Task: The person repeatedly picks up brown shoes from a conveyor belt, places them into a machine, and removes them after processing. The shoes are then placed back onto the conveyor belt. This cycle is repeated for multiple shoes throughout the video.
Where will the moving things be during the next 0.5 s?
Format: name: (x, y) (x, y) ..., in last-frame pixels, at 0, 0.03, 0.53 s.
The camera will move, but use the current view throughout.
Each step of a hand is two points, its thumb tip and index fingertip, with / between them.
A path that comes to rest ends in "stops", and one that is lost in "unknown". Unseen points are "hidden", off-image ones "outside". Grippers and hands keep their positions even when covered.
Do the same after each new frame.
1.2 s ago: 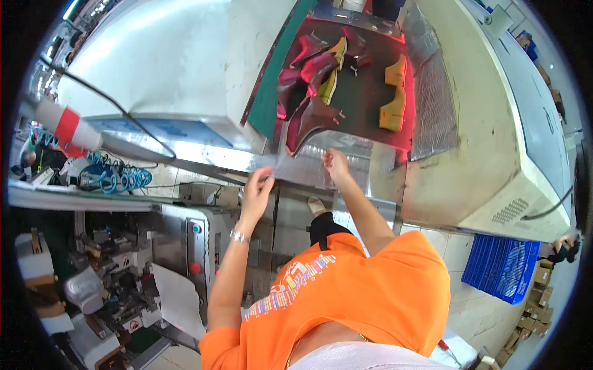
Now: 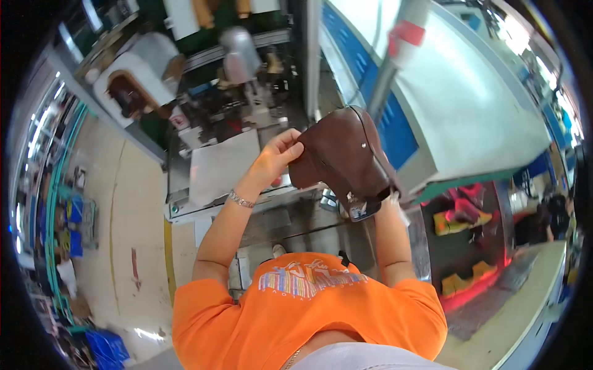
brown leather shoe upper: (343, 157) (330, 156) (241, 71)
left hand: (302, 150)/(310, 144) (287, 143)/(294, 137) (204, 65)/(216, 60)
right hand: (353, 143)/(344, 134) (343, 132)/(334, 124) (267, 35)/(263, 36)

